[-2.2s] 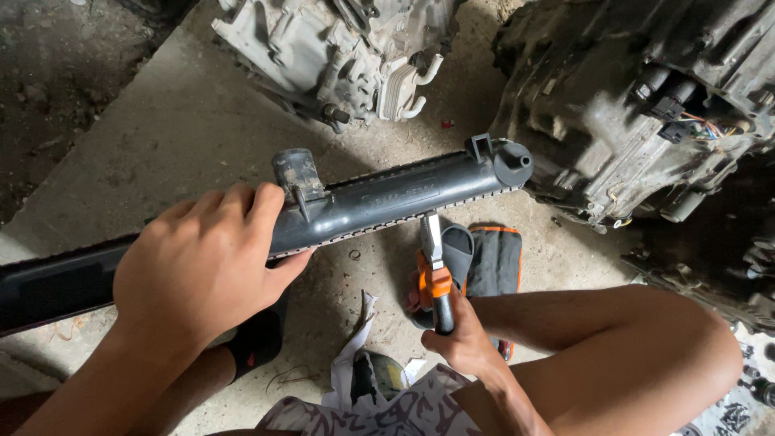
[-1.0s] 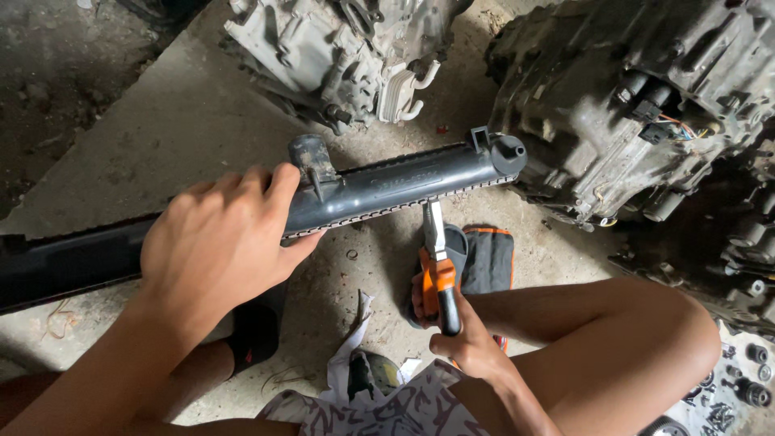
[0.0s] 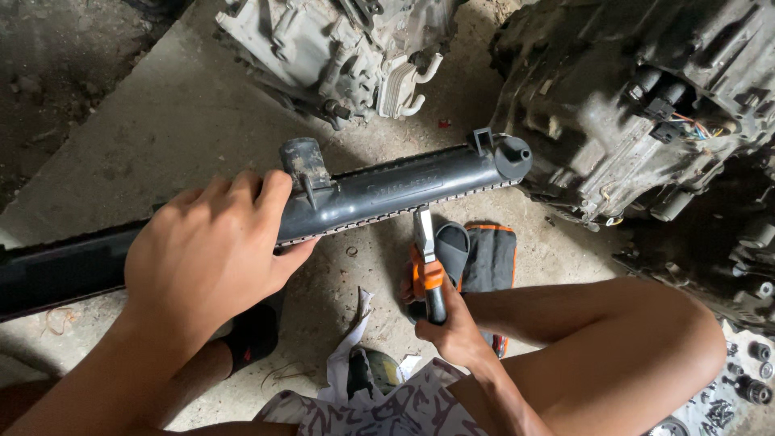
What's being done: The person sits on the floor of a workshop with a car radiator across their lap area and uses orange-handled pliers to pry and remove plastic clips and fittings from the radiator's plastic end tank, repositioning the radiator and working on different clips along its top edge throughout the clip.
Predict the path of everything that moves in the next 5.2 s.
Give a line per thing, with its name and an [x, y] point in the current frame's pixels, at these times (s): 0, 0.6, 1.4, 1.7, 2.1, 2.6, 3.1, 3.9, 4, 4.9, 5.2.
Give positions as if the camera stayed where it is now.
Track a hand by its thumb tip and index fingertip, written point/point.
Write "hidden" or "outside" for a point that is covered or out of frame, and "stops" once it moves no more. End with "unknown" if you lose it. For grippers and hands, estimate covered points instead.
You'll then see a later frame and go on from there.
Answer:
black car radiator: [298, 216] [295, 220] [284, 223] [283, 224] [283, 223] [286, 221] [294, 222] [301, 203] [301, 201] [306, 205] [309, 206]
orange-handled pliers: [430, 269] [426, 272] [419, 274] [419, 275] [419, 276] [423, 276] [433, 285] [424, 258] [423, 257] [420, 261] [404, 279]
left hand: [302, 240]/[260, 188] [302, 239]/[261, 204] [298, 242]/[250, 217] [295, 245]/[249, 220] [297, 242]/[250, 216] [297, 241]/[255, 214] [305, 237]/[259, 208] [308, 230]/[270, 180] [307, 228]/[270, 179] [308, 228]/[264, 196] [304, 232]/[270, 188]
right hand: [421, 330]/[416, 265] [415, 333]/[407, 269] [414, 328]/[401, 270] [413, 329]/[401, 270] [413, 329]/[403, 271] [416, 333]/[404, 270] [423, 359]/[413, 307] [412, 334]/[407, 280] [412, 333]/[411, 274] [411, 329]/[409, 269] [405, 344]/[403, 301]

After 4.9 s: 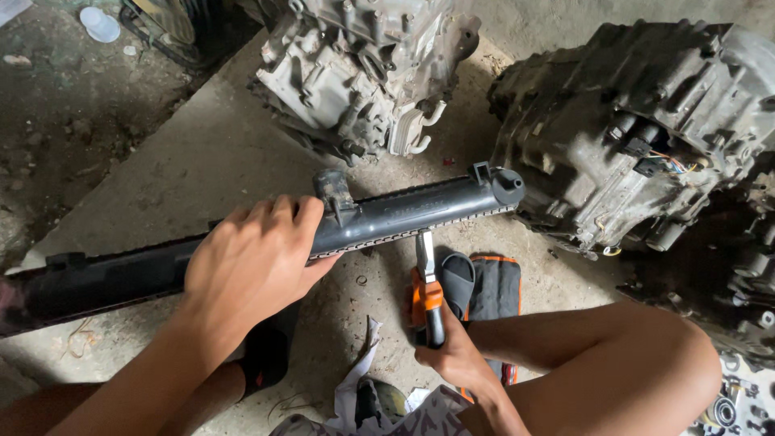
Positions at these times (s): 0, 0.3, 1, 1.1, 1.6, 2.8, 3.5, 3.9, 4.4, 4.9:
black car radiator: [328, 231] [331, 233] [351, 229] [351, 230] [351, 232] [327, 235] [320, 240] [319, 241] [319, 242] [329, 241]
orange-handled pliers: [429, 289] [413, 307] [449, 211] [449, 211] [447, 205] [451, 306] [433, 298] stops
left hand: [329, 252]/[293, 223] [326, 256]/[298, 216] [337, 252]/[307, 213] [338, 251]/[307, 211] [334, 247]/[307, 212] [323, 260]/[293, 225] [321, 266]/[288, 235] [322, 265]/[290, 232] [320, 266]/[286, 233] [326, 264]/[296, 227]
right hand: [421, 356]/[418, 297] [414, 372]/[412, 329] [458, 279]/[461, 217] [457, 279]/[467, 206] [458, 270]/[464, 206] [435, 349]/[432, 319] [411, 347]/[427, 333] [411, 343]/[426, 335] [416, 342]/[424, 309] [425, 354]/[416, 295]

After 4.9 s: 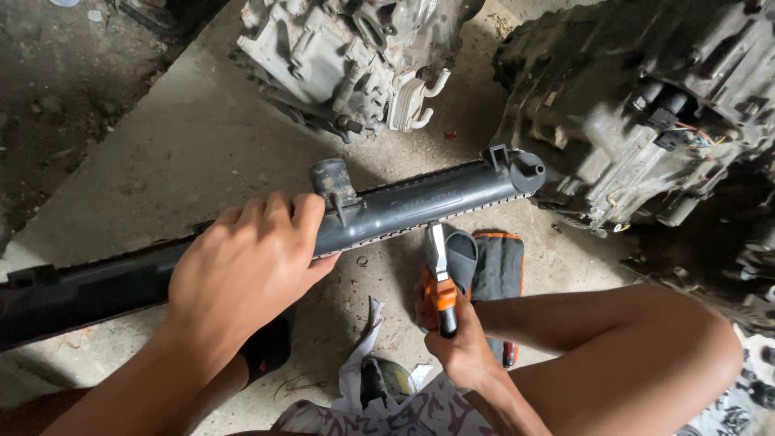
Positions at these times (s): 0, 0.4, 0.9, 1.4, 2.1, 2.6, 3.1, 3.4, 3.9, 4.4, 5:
black car radiator: [329, 230] [347, 225] [345, 222] [344, 222] [343, 218] [323, 219] [306, 225] [344, 210] [344, 210] [304, 215] [311, 214]
orange-handled pliers: [442, 286] [471, 288] [468, 280] [465, 281] [470, 282] [435, 305] [421, 303] [434, 298] [418, 295] [400, 285] [410, 321]
left hand: [327, 255]/[292, 218] [332, 253]/[302, 212] [331, 248]/[299, 210] [330, 248]/[298, 204] [330, 237]/[296, 200] [315, 240]/[283, 199] [330, 251]/[303, 154] [372, 258]/[362, 170] [389, 235]/[363, 133] [313, 249]/[261, 208] [286, 250]/[277, 188]
right hand: [432, 339]/[422, 280] [463, 354]/[445, 312] [464, 339]/[445, 274] [462, 345]/[441, 281] [463, 351]/[445, 293] [430, 362]/[418, 314] [427, 352]/[428, 309] [428, 355]/[424, 330] [414, 355]/[411, 334] [401, 343]/[396, 324] [409, 368]/[400, 338]

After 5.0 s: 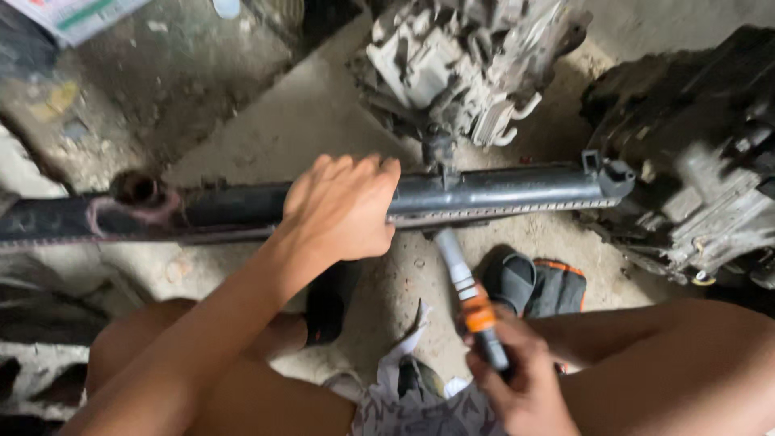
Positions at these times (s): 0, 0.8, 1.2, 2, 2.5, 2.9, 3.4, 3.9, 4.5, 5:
black car radiator: [408, 197] [411, 202] [413, 202] [412, 197] [409, 198] [410, 200] [408, 206] [405, 214] stops
orange-handled pliers: [476, 312] [446, 184] [439, 190] [442, 189] [437, 186] [491, 290] [464, 308] [469, 311] [492, 309] [492, 308]
left hand: [381, 225]/[384, 171] [358, 230]/[362, 199] [367, 227]/[367, 200] [364, 221]/[364, 196] [364, 223]/[364, 194] [365, 226]/[360, 188] [398, 233]/[383, 174] [399, 241]/[363, 198] [396, 240]/[357, 199] [392, 243]/[355, 202]
right hand: [469, 355]/[465, 326] [471, 228]/[444, 260] [454, 243]/[435, 268] [462, 238]/[447, 271] [445, 244]/[434, 266] [475, 379]/[473, 362] [449, 375]/[436, 351] [456, 379]/[441, 348] [467, 378]/[457, 331] [469, 374]/[459, 324]

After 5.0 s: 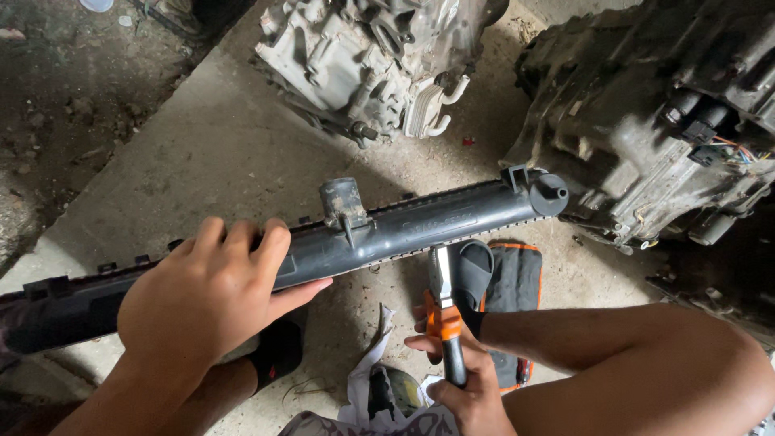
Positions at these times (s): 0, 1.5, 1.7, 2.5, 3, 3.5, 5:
right hand: [431, 394]/[413, 343] [429, 386]/[444, 349] [435, 389]/[427, 350] [433, 376]/[423, 301] [434, 374]/[423, 306] [447, 390]/[432, 327] [434, 366]/[422, 296]

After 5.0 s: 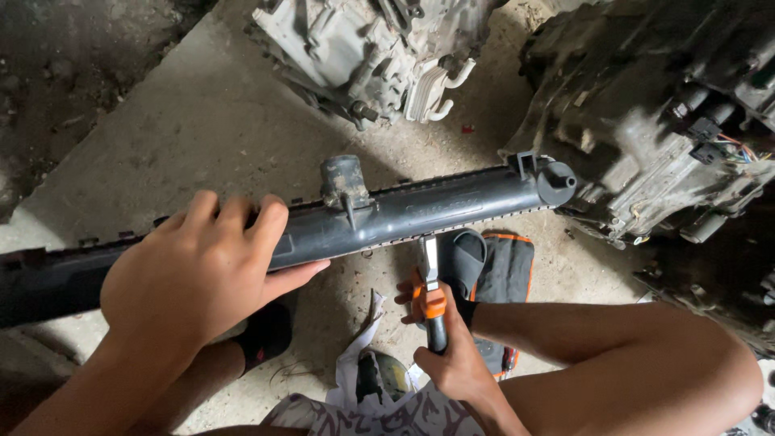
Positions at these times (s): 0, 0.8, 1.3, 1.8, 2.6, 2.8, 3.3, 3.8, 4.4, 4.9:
black car radiator: [320, 231] [319, 229] [320, 229] [317, 224] [298, 236] [294, 236] [275, 234] [274, 230] [301, 231] [310, 225]
orange-handled pliers: [432, 298] [430, 297] [436, 304] [442, 292] [426, 300] [425, 301] [419, 298] [415, 295] [427, 296] [438, 297]
left hand: [307, 270]/[250, 228] [307, 265]/[249, 223] [305, 263]/[247, 219] [306, 261]/[253, 210] [293, 270]/[241, 223] [292, 270]/[239, 225] [250, 276]/[270, 243] [276, 268]/[243, 227] [307, 260]/[248, 221] [310, 257]/[251, 217]
right hand: [424, 352]/[416, 282] [417, 354]/[406, 300] [431, 385]/[420, 297] [437, 364]/[430, 288] [417, 359]/[404, 300] [416, 361]/[405, 285] [413, 355]/[404, 303] [406, 353]/[403, 301] [411, 353]/[404, 294] [436, 383]/[422, 328]

